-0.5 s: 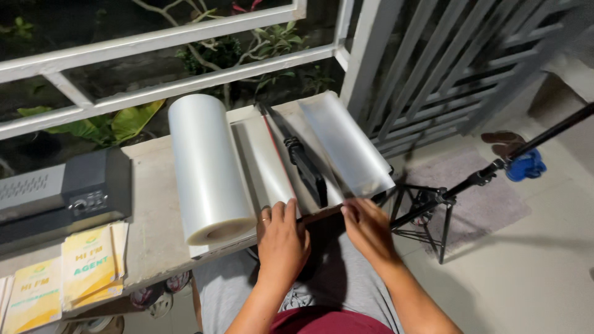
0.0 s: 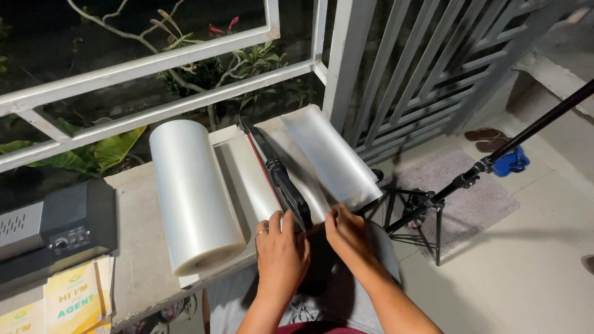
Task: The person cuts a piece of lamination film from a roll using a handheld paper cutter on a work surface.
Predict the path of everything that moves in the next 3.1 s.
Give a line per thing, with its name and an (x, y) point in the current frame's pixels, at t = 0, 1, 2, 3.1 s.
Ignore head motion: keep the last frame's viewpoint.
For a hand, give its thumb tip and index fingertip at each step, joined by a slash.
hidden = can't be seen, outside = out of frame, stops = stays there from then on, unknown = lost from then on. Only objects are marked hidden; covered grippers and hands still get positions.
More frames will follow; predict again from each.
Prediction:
cut sheet of lamination film: (327, 162) (330, 158) (326, 156) (330, 148)
black paper cutter blade arm: (279, 176) (279, 176) (292, 174) (275, 181)
left hand: (302, 237)/(290, 213) (300, 235)/(287, 213) (262, 256)/(256, 244) (357, 200)/(343, 176)
right hand: (330, 214)/(332, 214) (379, 179)/(381, 174) (310, 196)/(315, 195) (383, 194)/(377, 184)

